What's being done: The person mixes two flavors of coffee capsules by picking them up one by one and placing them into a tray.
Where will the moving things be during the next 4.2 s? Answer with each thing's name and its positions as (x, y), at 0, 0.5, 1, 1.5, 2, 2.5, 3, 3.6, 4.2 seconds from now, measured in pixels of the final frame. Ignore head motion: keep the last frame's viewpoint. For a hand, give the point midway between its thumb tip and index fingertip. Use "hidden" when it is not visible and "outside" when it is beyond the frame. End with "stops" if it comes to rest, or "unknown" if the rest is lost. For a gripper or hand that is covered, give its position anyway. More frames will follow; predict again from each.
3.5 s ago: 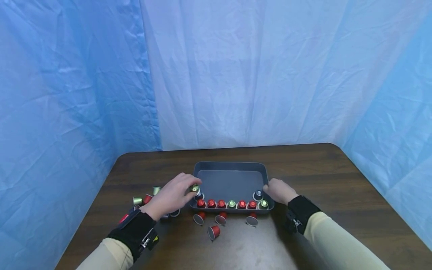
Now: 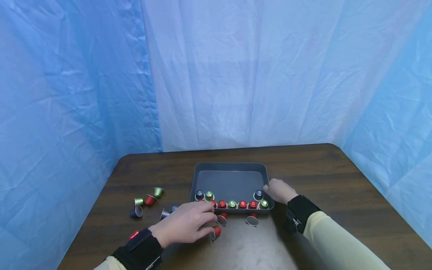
red coffee capsule: (215, 232) (215, 232) (216, 233) (223, 239) (221, 239) hidden hidden (213, 240) (218, 231)
left hand: (213, 227) (213, 228) (215, 231) (220, 235) (222, 237) (218, 242) (217, 242) (214, 242) (221, 233)

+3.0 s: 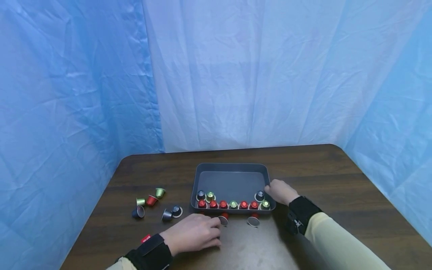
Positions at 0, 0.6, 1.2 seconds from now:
red coffee capsule: hidden (214, 241) (220, 231)
left hand: (218, 242) (216, 242) (222, 233)

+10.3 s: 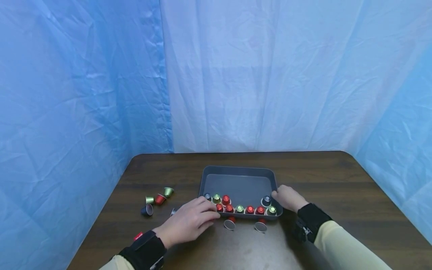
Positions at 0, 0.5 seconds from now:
left hand: (215, 221) (218, 211)

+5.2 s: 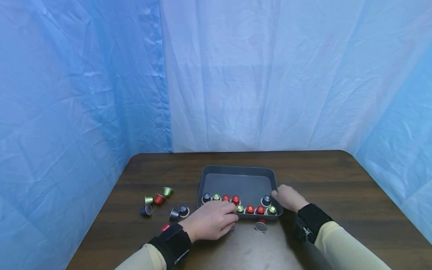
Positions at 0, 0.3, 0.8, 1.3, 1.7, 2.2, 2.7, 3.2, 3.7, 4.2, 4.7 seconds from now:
red coffee capsule: (232, 228) hidden hidden hidden hidden hidden (238, 222) (239, 208) (243, 198) (244, 197) (246, 202)
left hand: (234, 223) (233, 229) (234, 235) (235, 237) (237, 238) (238, 238) (241, 224) (242, 210) (244, 200) stops

